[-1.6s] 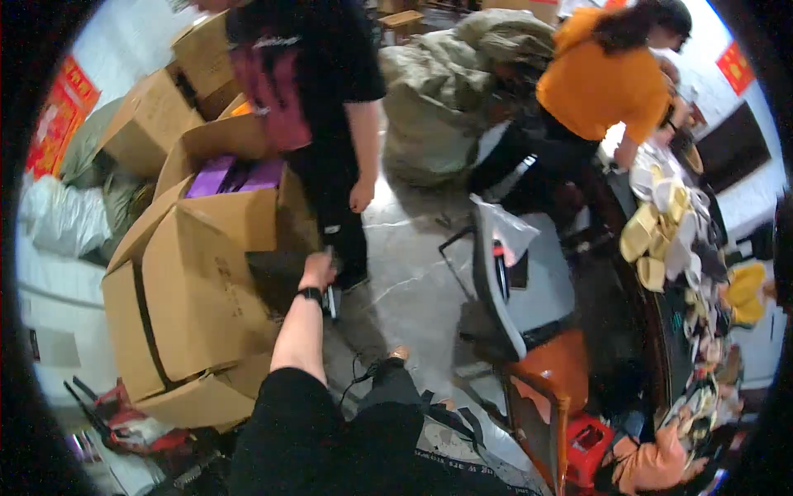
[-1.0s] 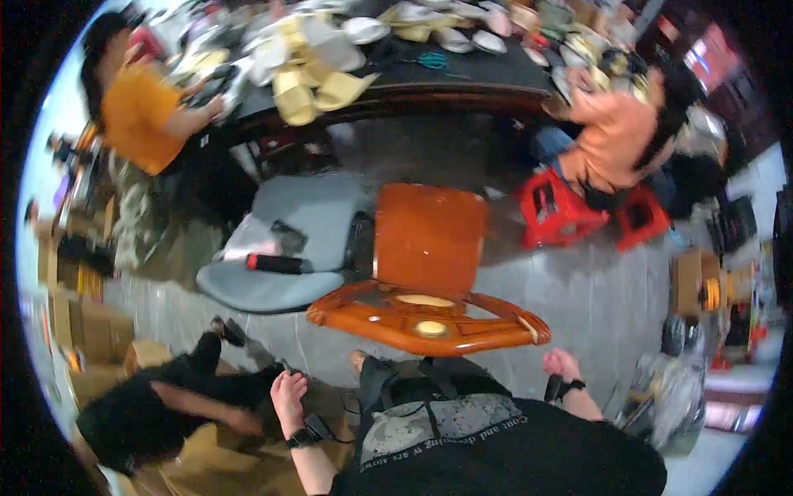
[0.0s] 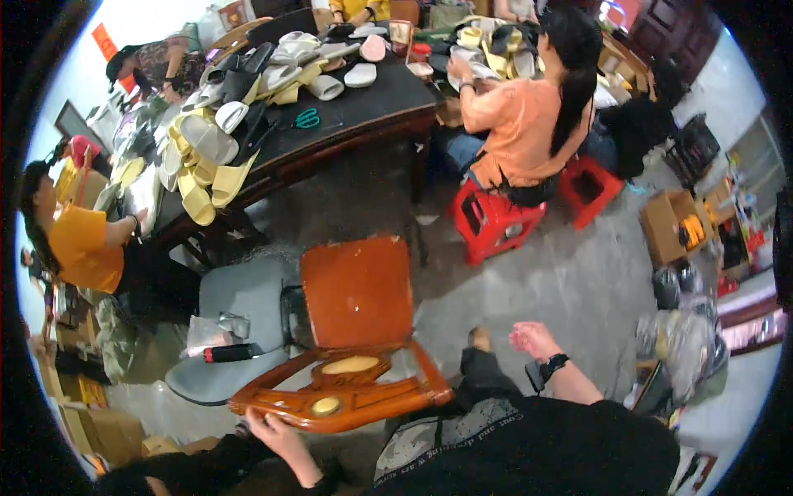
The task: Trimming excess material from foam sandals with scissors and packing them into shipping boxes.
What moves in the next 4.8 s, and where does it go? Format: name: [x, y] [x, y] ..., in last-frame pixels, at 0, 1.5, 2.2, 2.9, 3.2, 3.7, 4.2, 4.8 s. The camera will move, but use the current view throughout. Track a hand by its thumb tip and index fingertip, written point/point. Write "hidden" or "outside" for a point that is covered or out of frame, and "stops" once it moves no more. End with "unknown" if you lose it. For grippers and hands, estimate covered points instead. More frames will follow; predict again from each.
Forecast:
teal-handled scissors: [306, 120] [306, 120] [306, 120] [306, 120] [306, 120] [301, 129] [305, 124] [277, 80]
left hand: [266, 416]/[248, 407] [377, 384]/[355, 390] [405, 399]/[392, 407] [357, 354]/[354, 362] [323, 280]/[312, 291] [273, 153]/[257, 155] [265, 155]/[251, 156] [198, 211]/[185, 213]
right hand: [519, 326]/[516, 328] [404, 247]/[399, 253] [361, 157]/[356, 162] [324, 129]/[319, 126] [304, 124]/[299, 119] [309, 127]/[297, 122] [311, 122]/[298, 120] [278, 67]/[276, 86]

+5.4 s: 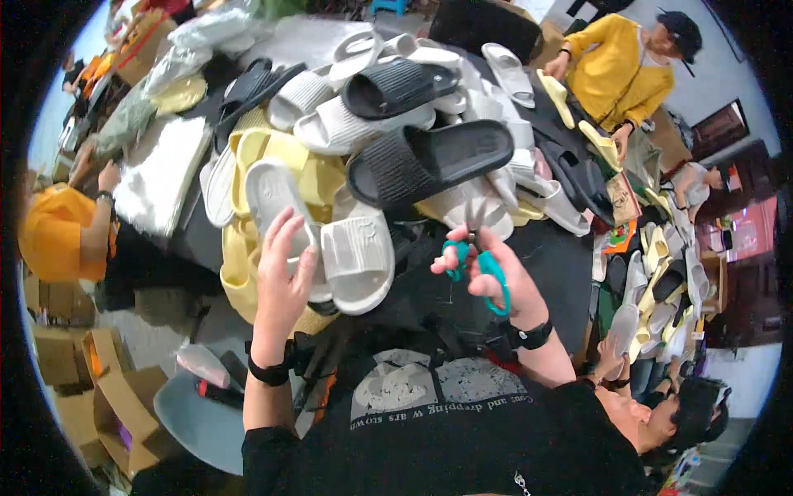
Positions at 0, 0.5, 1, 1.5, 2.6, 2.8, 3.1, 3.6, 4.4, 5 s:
teal-handled scissors: [476, 258] [495, 267] [545, 251] [485, 244] [496, 247] [481, 220] [452, 210] [613, 239] [592, 240] [573, 254]
black foam sandal: [428, 162] [442, 161] [509, 203] [509, 203] [509, 203] [509, 203] [455, 229] [532, 242] [535, 207] [539, 174]
black foam sandal: [399, 88] [399, 88] [456, 114] [457, 125] [467, 130] [467, 130] [467, 130] [467, 129] [466, 215] [478, 198]
left hand: [305, 249]/[297, 218] [405, 135]/[399, 118] [480, 173]/[494, 150] [435, 201]/[439, 185] [469, 293]/[481, 285] [466, 296]/[477, 284] [448, 268]/[462, 244] [409, 143]/[414, 151] [376, 225]/[390, 198] [401, 227]/[407, 212]
right hand: [470, 289]/[454, 234] [479, 278]/[477, 249] [529, 264]/[529, 232] [469, 262]/[462, 233] [482, 255]/[495, 231] [461, 231]/[483, 197] [450, 217]/[458, 189] [598, 231]/[615, 217] [585, 223]/[594, 218] [582, 242]/[575, 231]

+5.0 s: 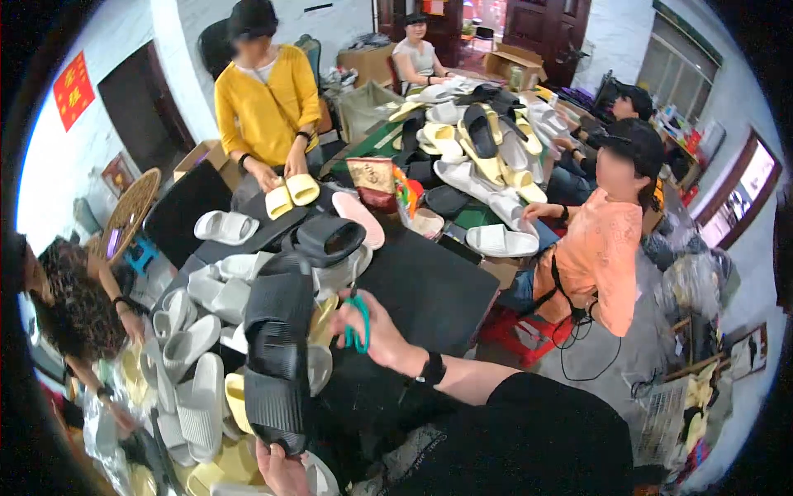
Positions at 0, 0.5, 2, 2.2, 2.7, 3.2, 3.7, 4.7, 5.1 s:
teal-handled scissors: [357, 314] [331, 363] [475, 336] [470, 337] [430, 326] [428, 336] [350, 399] [301, 396] [286, 386]
black foam sandal: [283, 301] [276, 297] [407, 286] [407, 286] [407, 286] [407, 286] hidden hidden hidden
black foam sandal: [278, 378] [298, 363] [434, 329] [434, 329] [434, 329] [434, 329] hidden hidden hidden
left hand: [277, 449]/[272, 433] [320, 415]/[302, 399] [272, 465]/[254, 455] [267, 468]/[250, 458] outside outside outside outside [308, 485]/[304, 487]
right hand: [345, 305]/[341, 295] [321, 386]/[324, 339] [464, 350]/[476, 314] [459, 351]/[470, 321] [417, 336]/[430, 311] [416, 341]/[416, 323] [351, 413]/[333, 394] [308, 416]/[291, 397] [294, 402]/[291, 390]

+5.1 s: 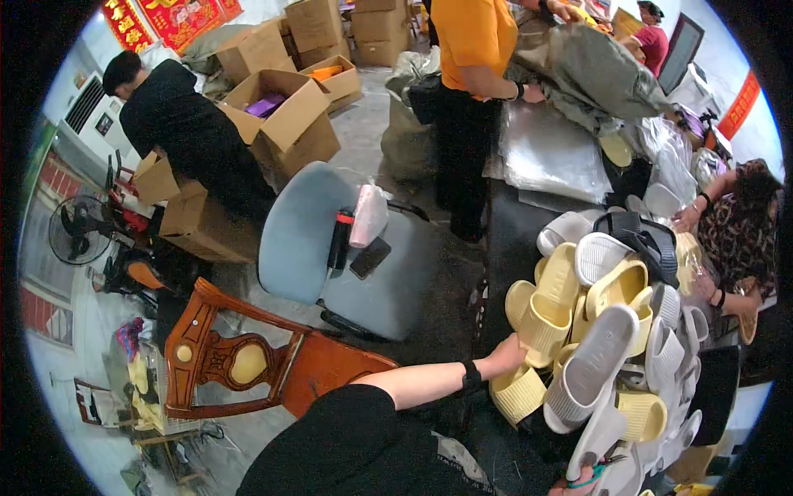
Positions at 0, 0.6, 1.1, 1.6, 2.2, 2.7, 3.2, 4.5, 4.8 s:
teal-handled scissors: [593, 472] [592, 471] [589, 469] [584, 482] [578, 485] [570, 488] [566, 492] [555, 489] [571, 482]
left hand: [524, 349]/[524, 335] [445, 279]/[439, 277] [278, 141]/[284, 144] [273, 148]/[278, 148] [273, 164]/[277, 163] [291, 172]/[296, 171] [336, 175]/[340, 179] [506, 358]/[516, 345] [488, 355]/[492, 345]
right hand: [583, 467]/[587, 464] [592, 466]/[597, 457] [589, 458]/[599, 449] [581, 473]/[594, 465] [576, 476]/[592, 471] [569, 478]/[586, 472] [566, 482]/[584, 475] [555, 477]/[578, 471] [565, 472]/[593, 462]

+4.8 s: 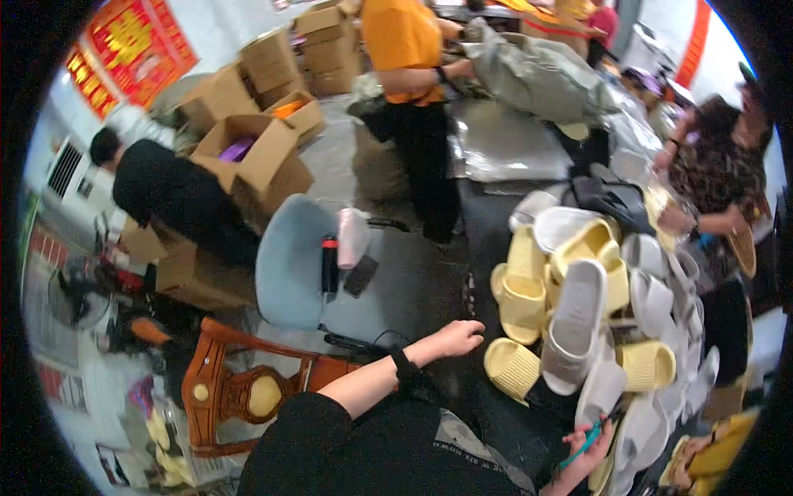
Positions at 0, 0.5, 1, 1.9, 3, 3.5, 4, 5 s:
teal-handled scissors: [590, 438] [598, 405] [591, 410] [586, 435] [549, 473] [600, 475] [613, 484] [563, 465]
light grey foam sandal: [641, 434] [641, 434] [641, 434] [641, 434] [641, 434] [641, 434] [651, 438] [598, 392]
left hand: [480, 338]/[482, 329] [450, 340]/[450, 331] [460, 348]/[460, 339] [502, 348]/[532, 299] [378, 319]/[379, 318] [584, 408]/[599, 403] [573, 419]/[588, 419] [595, 364]/[604, 353]
right hand: [581, 429]/[606, 414] [586, 406]/[610, 384] [580, 406]/[601, 388] [575, 429]/[597, 415] [546, 466]/[559, 461] [603, 464]/[610, 466] [619, 473]/[629, 475] [555, 461]/[577, 453]

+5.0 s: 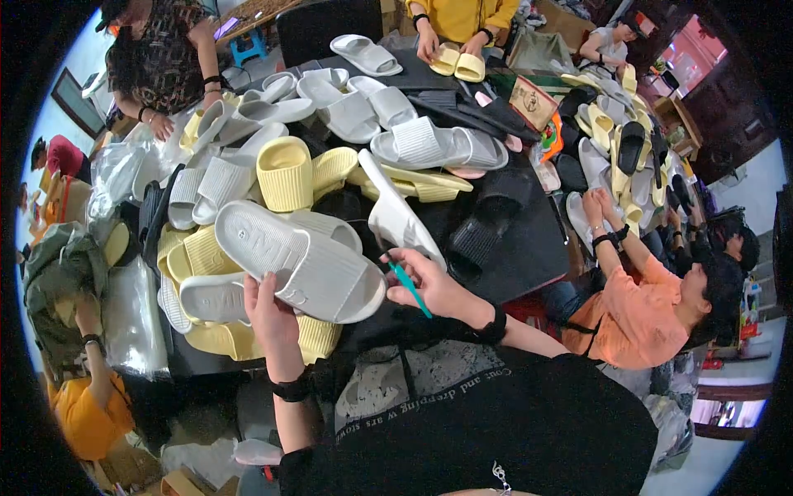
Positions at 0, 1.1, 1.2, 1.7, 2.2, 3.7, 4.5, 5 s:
teal-handled scissors: [401, 275] [411, 279] [409, 278] [404, 266] [439, 261] [483, 203] [496, 193] [465, 216]
light grey foam sandal: [301, 260] [312, 266] [313, 265] [317, 266] [297, 267] [280, 275] [360, 230] [386, 232]
light grey foam sandal: [400, 213] [400, 213] [400, 213] [400, 213] [423, 245] [460, 212] [500, 117] [485, 164]
left hand: [269, 274]/[264, 255] [285, 278]/[273, 257] [287, 278]/[274, 257] [292, 279]/[276, 255] [267, 278]/[254, 260] [250, 283]/[238, 267] [344, 238]/[319, 213] [372, 239]/[353, 211]
right hand: [392, 292]/[388, 257] [410, 291]/[392, 283] [409, 291]/[390, 285] [405, 282]/[389, 273] [430, 265]/[438, 244] [472, 204]/[468, 187] [498, 164]/[489, 166] [468, 195]/[462, 200]

